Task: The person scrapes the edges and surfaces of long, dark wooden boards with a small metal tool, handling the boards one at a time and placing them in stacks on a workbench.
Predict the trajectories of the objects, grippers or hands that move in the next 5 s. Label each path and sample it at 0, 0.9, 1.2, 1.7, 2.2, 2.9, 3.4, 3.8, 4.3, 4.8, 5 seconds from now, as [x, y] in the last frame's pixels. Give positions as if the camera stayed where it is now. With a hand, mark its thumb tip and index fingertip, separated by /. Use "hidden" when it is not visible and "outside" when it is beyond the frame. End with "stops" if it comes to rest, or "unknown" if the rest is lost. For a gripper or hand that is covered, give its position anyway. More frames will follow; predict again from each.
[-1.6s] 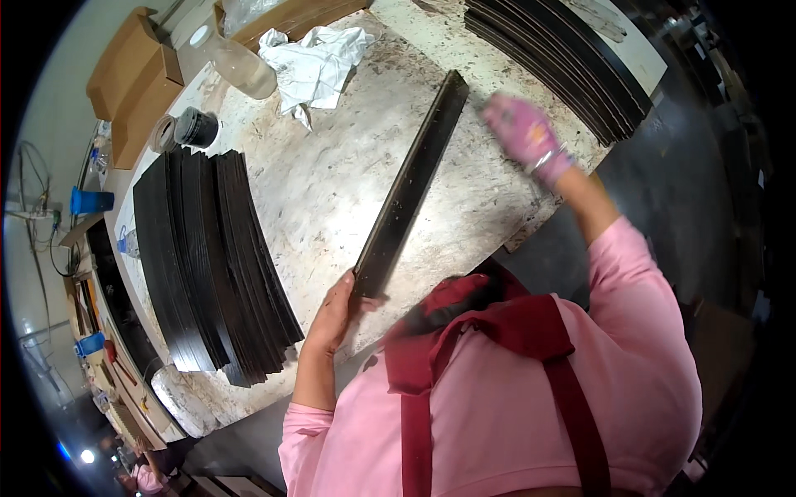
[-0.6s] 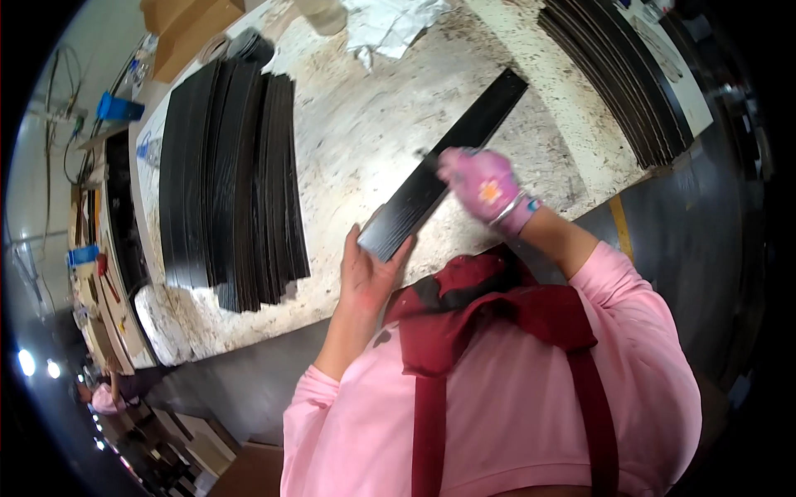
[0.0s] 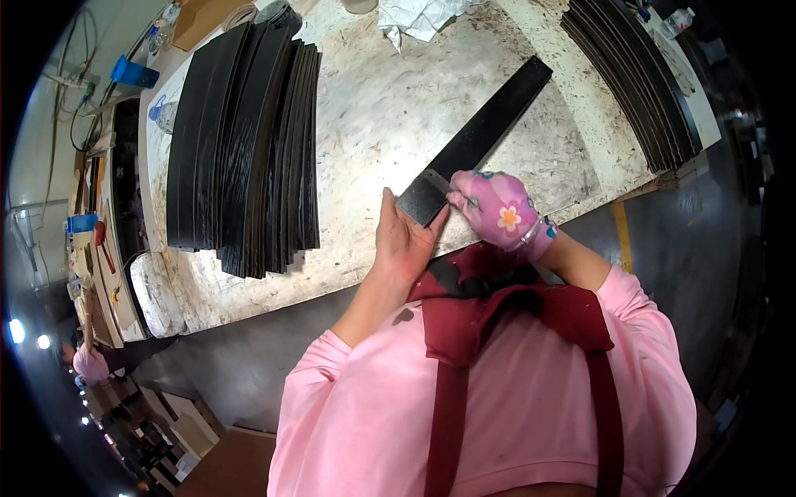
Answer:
small metal scraper blade: [439, 184] [463, 153] [507, 104] [496, 107] [572, 123] [563, 134] [627, 240] [678, 221] [697, 118] [658, 112] [652, 121]
long dark wooden board: [478, 142] [479, 152] [452, 172] [459, 155] [428, 145] [229, 131] hidden hidden hidden hidden hidden
stack of dark wooden boards: [639, 78] [639, 78] [639, 78] [639, 78] [639, 78] [639, 78] [639, 78] [639, 78] [642, 78] [615, 77] [611, 77]
left hand: [386, 190]/[420, 179] [410, 231]/[409, 221] [378, 258]/[376, 245] [417, 225]/[395, 193] [392, 218]/[363, 185] [248, 178]/[226, 152] [486, 170]/[483, 142] [645, 120]/[622, 127] [662, 122]/[639, 128] [647, 108]/[615, 117] [646, 101]/[625, 115]
right hand: [450, 211]/[452, 208] [482, 159]/[486, 159] [518, 108]/[521, 111] [519, 108]/[521, 111] [573, 116]/[569, 122] [563, 129]/[563, 133] [634, 229]/[630, 235] [687, 213]/[682, 209] [701, 124]/[696, 131] [664, 111]/[656, 107] [651, 117]/[642, 117]

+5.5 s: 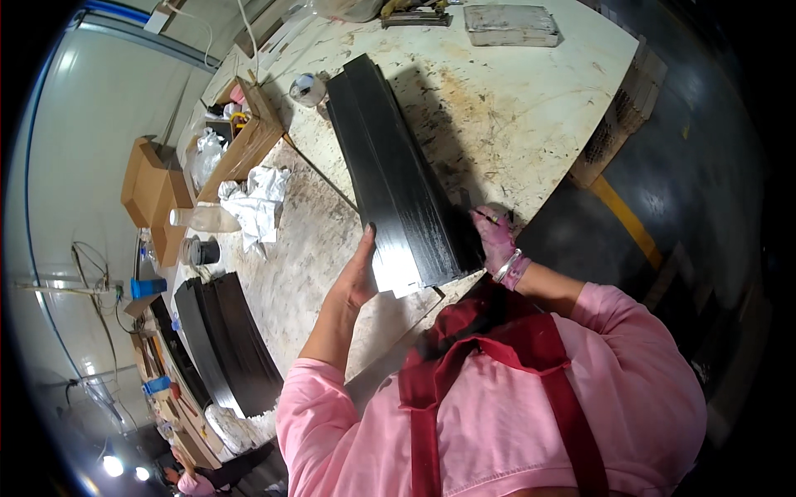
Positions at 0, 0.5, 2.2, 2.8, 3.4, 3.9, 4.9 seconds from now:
small metal scraper blade: [474, 212] [453, 193] [321, 354] [356, 262] [323, 312] [325, 360] [319, 305]
long dark wooden board: hidden hidden [349, 304] [339, 320] [324, 312] [326, 308] [319, 331]
left hand: [371, 225]/[401, 228] [413, 234]/[365, 202] [329, 359]/[341, 346] [303, 367]/[318, 362] [297, 352]/[316, 338] [304, 347]/[325, 332] [302, 393]/[305, 387]
right hand: [472, 211]/[467, 208] [452, 178]/[447, 173] [336, 360]/[334, 352] [363, 269]/[373, 270] [334, 330]/[336, 327] [333, 358]/[339, 354] [326, 298]/[334, 296]

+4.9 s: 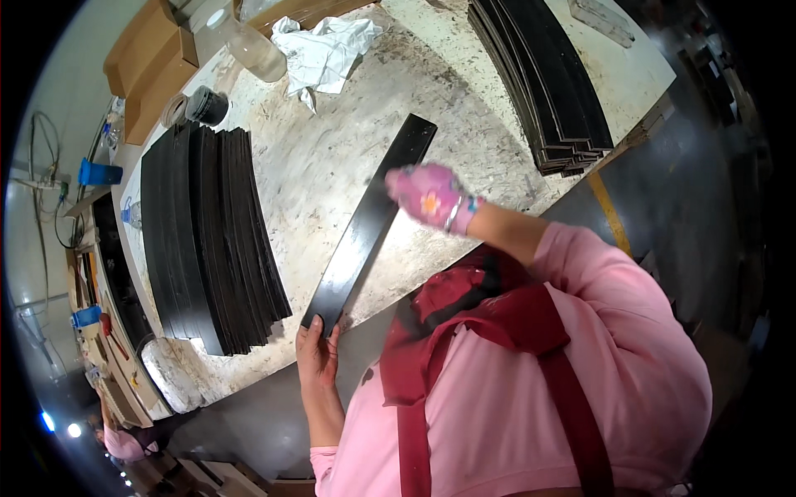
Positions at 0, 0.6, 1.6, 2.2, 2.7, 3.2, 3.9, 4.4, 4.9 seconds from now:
small metal scraper blade: [386, 181] [392, 166] [444, 123] [438, 113] [475, 189] [620, 107] [553, 95] [522, 0] [548, 14]
long dark wooden board: [369, 221] [370, 227] [385, 211] [383, 208] [298, 185] [281, 207] stops
left hand: [315, 318]/[317, 310] [314, 317]/[323, 311] [351, 300]/[322, 271] [366, 307]/[335, 280] [314, 236]/[294, 216] [526, 129]/[487, 108] [535, 129]/[520, 140] [563, 129]/[523, 79] [531, 105]/[512, 112]
right hand: [404, 170]/[409, 174] [409, 156]/[414, 155] [447, 131]/[457, 131] [441, 121]/[449, 122] [475, 199]/[483, 197] [620, 109]/[613, 104] [563, 98]/[560, 93] [531, 1]/[532, 8] [551, 14]/[544, 11]

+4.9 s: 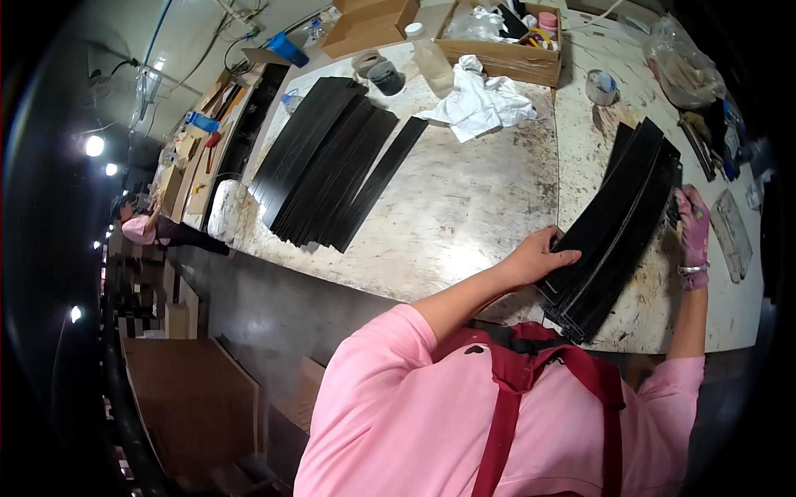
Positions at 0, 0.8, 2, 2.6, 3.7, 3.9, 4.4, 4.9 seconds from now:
small metal scraper blade: [677, 193] [472, 258] [499, 166] [510, 195] [394, 255] [434, 226] [432, 223] [526, 208]
long dark wooden board: [603, 211] [447, 221] [420, 231] [431, 234] [434, 228] [433, 225] [409, 235] [410, 245]
long dark wooden board: hidden [440, 233] [410, 209] stops
left hand: [573, 255]/[562, 250] [406, 275]/[395, 245] [359, 269]/[380, 284] [362, 241]/[385, 250] [373, 234]/[396, 237] [375, 234]/[396, 237] [351, 256]/[360, 253] [333, 260]/[342, 258]
right hand: [677, 195]/[677, 188] [470, 265]/[485, 272] [498, 173]/[510, 177] [501, 206]/[506, 210] [403, 260]/[408, 261] [427, 243]/[434, 245] [448, 232]/[452, 237] [522, 216]/[524, 222]

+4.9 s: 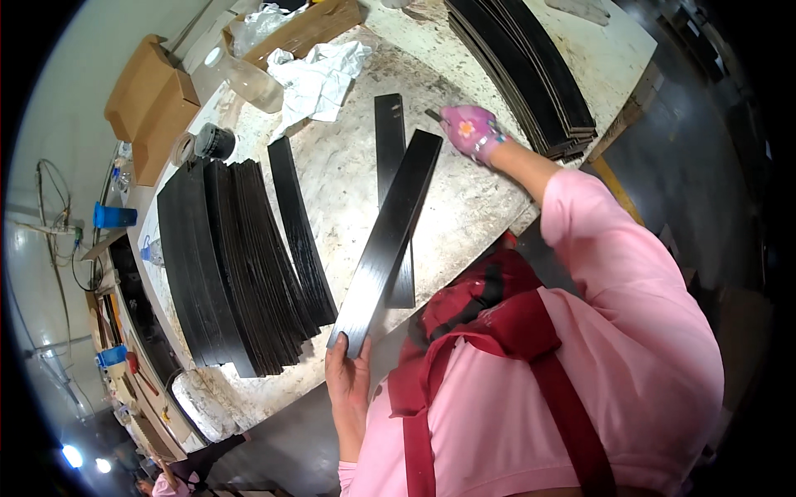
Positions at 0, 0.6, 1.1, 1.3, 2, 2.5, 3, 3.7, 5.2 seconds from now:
small metal scraper blade: [435, 118] [388, 223] [395, 235] [411, 249] [432, 187] [473, 134] [388, 247] [404, 92] [393, 264]
long dark wooden board: [387, 242] [383, 248] [379, 247] [380, 242] [414, 241] [340, 214] [287, 235] stops
long dark wooden board: [389, 180] [389, 180] [389, 180] [389, 180] [389, 180] [389, 180] [381, 213] [369, 233] [388, 216]
left hand: [339, 337]/[341, 328] [335, 332]/[337, 324] [327, 328]/[333, 320] [330, 330]/[331, 315] [371, 346]/[364, 307] [355, 310]/[321, 295] [412, 304]/[374, 288] [372, 321]/[384, 311] [372, 288]/[401, 276]
right hand: [440, 126]/[444, 130] [403, 236]/[403, 234] [420, 227]/[417, 221] [427, 237]/[432, 231] [443, 199]/[455, 202] [470, 145]/[473, 142] [402, 246]/[410, 239] [401, 106]/[405, 102] [414, 281]/[416, 273]

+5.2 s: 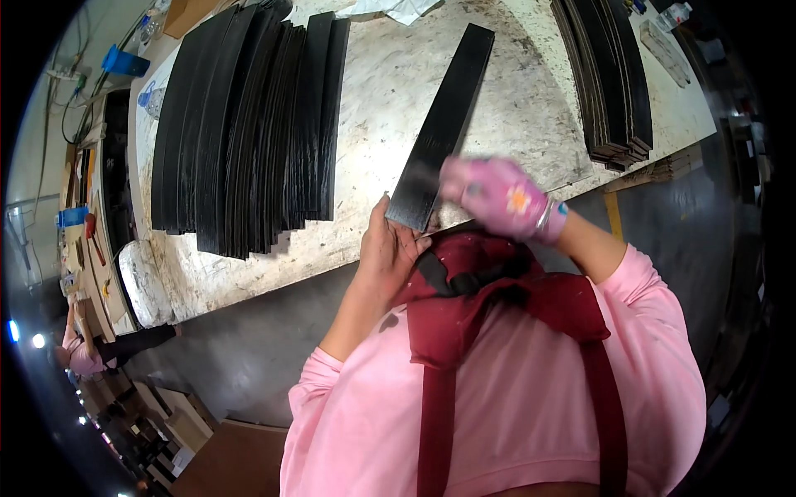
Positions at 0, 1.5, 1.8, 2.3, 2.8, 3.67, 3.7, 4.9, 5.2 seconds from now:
small metal scraper blade: [429, 175] [488, 79] [504, 103] [511, 134] [679, 159] [512, 112] [506, 109] [464, 68] [424, 123]
long dark wooden board: [442, 127] [430, 151] [433, 132] [312, 102] hidden hidden hidden hidden hidden
long dark wooden board: hidden hidden hidden hidden [601, 58] [456, 109] [454, 108] [435, 133] [423, 145]
left hand: [389, 195]/[425, 194] [374, 239]/[352, 220] [411, 206]/[390, 172] [322, 150]/[304, 130] [600, 99]/[580, 104] [403, 172]/[383, 148] [406, 184]/[382, 156] [378, 226]/[397, 227] [364, 229]/[400, 233]
right hand: [445, 200]/[448, 195] [494, 86]/[500, 86] [504, 106]/[509, 109] [513, 142]/[515, 146] [673, 165]/[670, 166] [517, 125]/[522, 132] [509, 123]/[514, 130] [458, 92]/[459, 94] [438, 135]/[444, 136]

